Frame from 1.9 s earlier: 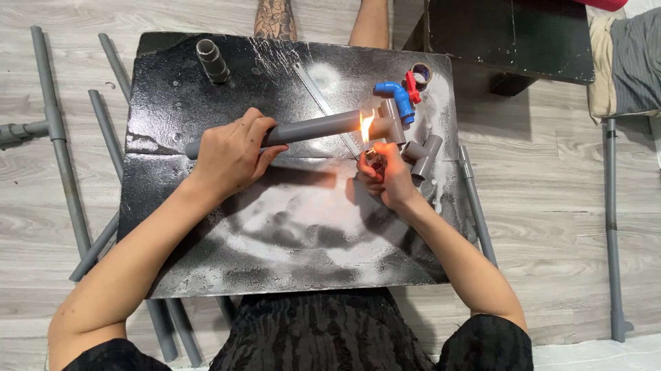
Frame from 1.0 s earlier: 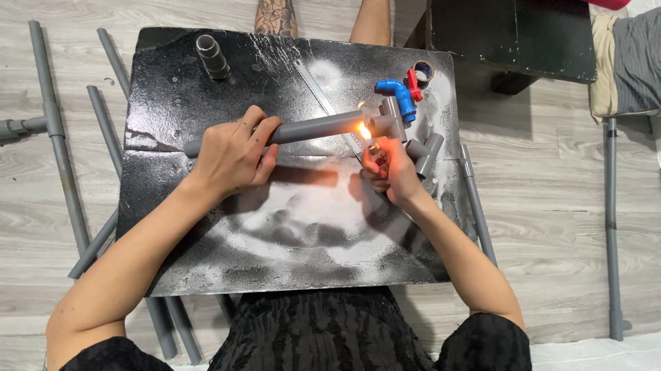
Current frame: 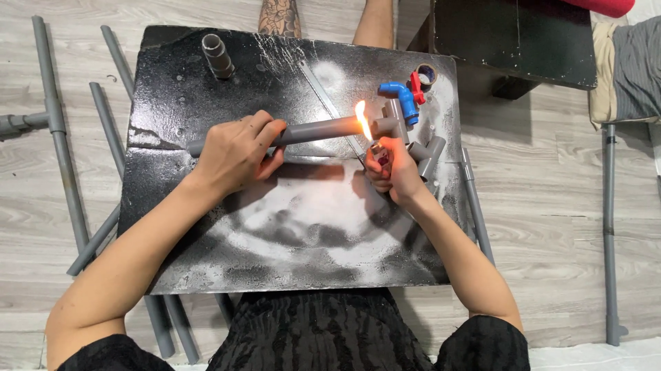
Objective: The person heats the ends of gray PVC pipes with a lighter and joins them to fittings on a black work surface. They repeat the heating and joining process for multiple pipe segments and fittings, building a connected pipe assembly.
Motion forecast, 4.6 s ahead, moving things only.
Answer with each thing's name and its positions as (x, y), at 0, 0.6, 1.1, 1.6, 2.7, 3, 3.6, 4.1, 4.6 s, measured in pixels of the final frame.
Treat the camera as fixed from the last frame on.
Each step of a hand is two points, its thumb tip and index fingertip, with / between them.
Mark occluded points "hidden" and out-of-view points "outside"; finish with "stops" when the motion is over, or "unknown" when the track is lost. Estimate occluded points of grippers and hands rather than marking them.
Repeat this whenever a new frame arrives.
short gray PVC pipe: (279, 136) (279, 136) (280, 137) (284, 138) (272, 124) (260, 109) (201, 67) (212, 78) (258, 115)
lighter: (381, 156) (385, 151) (390, 148) (391, 148) (386, 143) (374, 152) stops
gray straight PVC coupling: (218, 56) (218, 56) (218, 56) (218, 56) (218, 56) (218, 56) (218, 56) (243, 77) (386, 124)
left hand: (281, 142)/(276, 127) (278, 142)/(272, 130) (281, 142)/(278, 127) (286, 144)/(279, 123) (271, 135)/(267, 110) (266, 122)/(258, 96) (210, 81)/(188, 62) (221, 90)/(202, 71) (272, 123)/(261, 105)
right hand: (379, 136)/(380, 167) (387, 130)/(386, 163) (391, 128)/(391, 159) (390, 131)/(392, 160) (387, 156)/(386, 138) (377, 158)/(383, 144) (272, 110)/(267, 73) (242, 91)/(235, 69) (377, 132)/(389, 109)

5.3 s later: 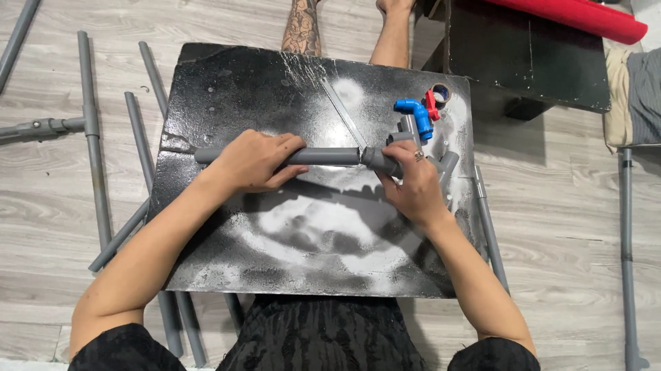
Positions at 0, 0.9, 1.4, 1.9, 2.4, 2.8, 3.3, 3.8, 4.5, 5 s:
short gray PVC pipe: (277, 157) (270, 160) (268, 155) (266, 150) (270, 150) (270, 152) (272, 143) (271, 137) (273, 144) (271, 152)
gray straight PVC coupling: (383, 162) (383, 175) (382, 175) (381, 177) (385, 179) (382, 175) (370, 190) (355, 195) (382, 178) (387, 174)
left hand: (306, 166)/(298, 148) (302, 170)/(292, 155) (301, 166)/(293, 150) (301, 161)/(294, 145) (306, 156)/(297, 143) (304, 162)/(298, 141) (301, 153)/(291, 134) (298, 148)/(284, 129) (298, 150)/(305, 129) (295, 158)/(302, 134)
right hand: (376, 164)/(384, 150) (375, 177)/(374, 163) (374, 176)/(372, 161) (371, 182)/(372, 159) (371, 184)/(374, 162) (370, 180)/(372, 158) (367, 197)/(361, 176) (361, 209)/(352, 180) (375, 186)/(385, 160) (378, 183)/(384, 161)

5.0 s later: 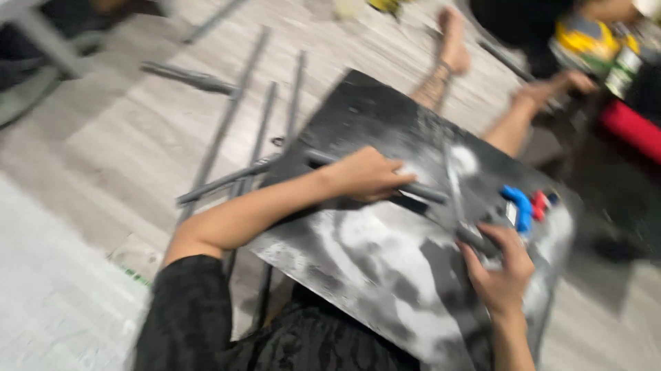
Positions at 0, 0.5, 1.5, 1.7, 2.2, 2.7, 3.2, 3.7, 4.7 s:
short gray PVC pipe: (378, 177) (377, 174) (373, 175) (371, 175) (374, 171) (372, 172) (379, 173) (384, 172) (422, 185)
lighter: hidden hidden hidden hidden (484, 235) (482, 229) (480, 233) (485, 232) (509, 235)
gray straight PVC coupling: (478, 241) (482, 222) (460, 232) (455, 234) stops
left hand: (395, 191)/(412, 175) (399, 189)/(416, 175) (393, 191)/(399, 178) (393, 192)/(399, 178) (399, 184)/(398, 172) (396, 188)/(397, 173) (404, 186)/(422, 178) (397, 180)/(427, 168) (425, 192)/(433, 174)
right hand: (463, 245)/(481, 228) (470, 225)/(484, 210) (448, 233)/(459, 218) (446, 235)/(455, 221) (471, 225)/(477, 220) (485, 228)/(483, 227) (488, 238)/(491, 236) (496, 244)/(497, 231) (527, 224)/(496, 242)

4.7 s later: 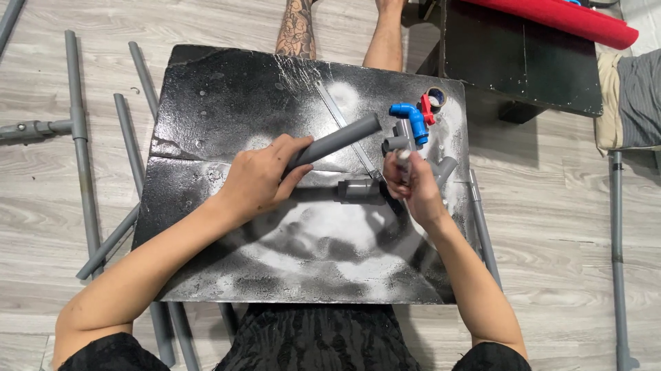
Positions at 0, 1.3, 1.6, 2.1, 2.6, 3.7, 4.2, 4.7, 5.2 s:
short gray PVC pipe: (303, 157) (306, 162) (306, 164) (292, 152) (291, 153) (301, 143) (309, 159) (312, 161) (315, 167)
lighter: (404, 167) (396, 175) (400, 175) (390, 187) (392, 186) (403, 168) (408, 168) (404, 174) (406, 174)
left hand: (308, 163)/(308, 139) (316, 170)/(315, 149) (314, 172)/(313, 152) (298, 161)/(296, 141) (296, 161)/(295, 138) (298, 159)/(301, 131) (299, 175)/(300, 150) (303, 176)/(305, 152) (299, 180)/(302, 158)
right hand: (414, 149)/(397, 177) (407, 154)/(391, 191) (402, 158)/(383, 185) (373, 187)/(379, 174) (371, 185)/(375, 177) (395, 166)/(389, 154) (423, 150)/(404, 181) (414, 156)/(403, 185) (413, 156)/(405, 185)

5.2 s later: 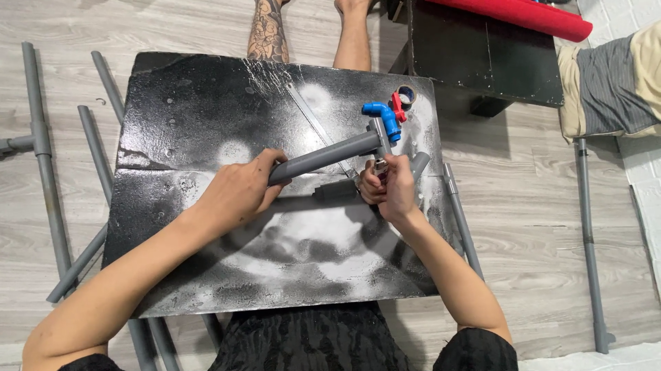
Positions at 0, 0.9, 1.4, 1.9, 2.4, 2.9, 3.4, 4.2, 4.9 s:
left hand: (275, 183)/(277, 160) (277, 187)/(278, 162) (288, 177)/(289, 156) (288, 180)/(288, 161) (287, 185)/(287, 165) (287, 184)/(290, 158) (290, 189)/(290, 167) (282, 178)/(290, 172) (280, 187)/(281, 164)

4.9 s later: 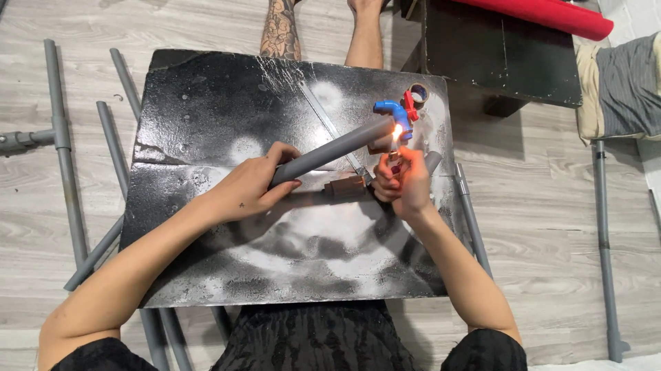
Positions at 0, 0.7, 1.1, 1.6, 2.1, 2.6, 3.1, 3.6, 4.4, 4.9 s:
short gray PVC pipe: (303, 165) (306, 167) (305, 153) (278, 133) (272, 148) (265, 164) (262, 165) (251, 161) (235, 118) (254, 127)
lighter: (395, 164) (395, 161) (388, 160) (362, 159) (362, 159) (362, 159) (362, 159) (362, 159) (362, 159) (371, 161)
gray straight PVC coupling: (345, 189) (345, 189) (345, 189) (345, 189) (386, 151) (369, 172) (374, 179) (372, 178) (362, 192) (340, 190)
left hand: (295, 182)/(295, 160) (297, 183)/(301, 163) (291, 168)/(302, 142) (268, 152)/(267, 129) (278, 156)/(270, 143) (266, 169)/(269, 157) (271, 175)/(261, 160) (266, 167)/(246, 153) (251, 124)/(227, 115) (260, 135)/(248, 118)
right hand: (402, 143)/(395, 174) (404, 143)/(394, 172) (409, 140)/(376, 163) (359, 187)/(357, 162) (379, 161)/(388, 140) (365, 174)/(362, 159) (367, 182)/(363, 165) (364, 185)/(360, 165) (349, 200)/(353, 178) (376, 170)/(380, 160)

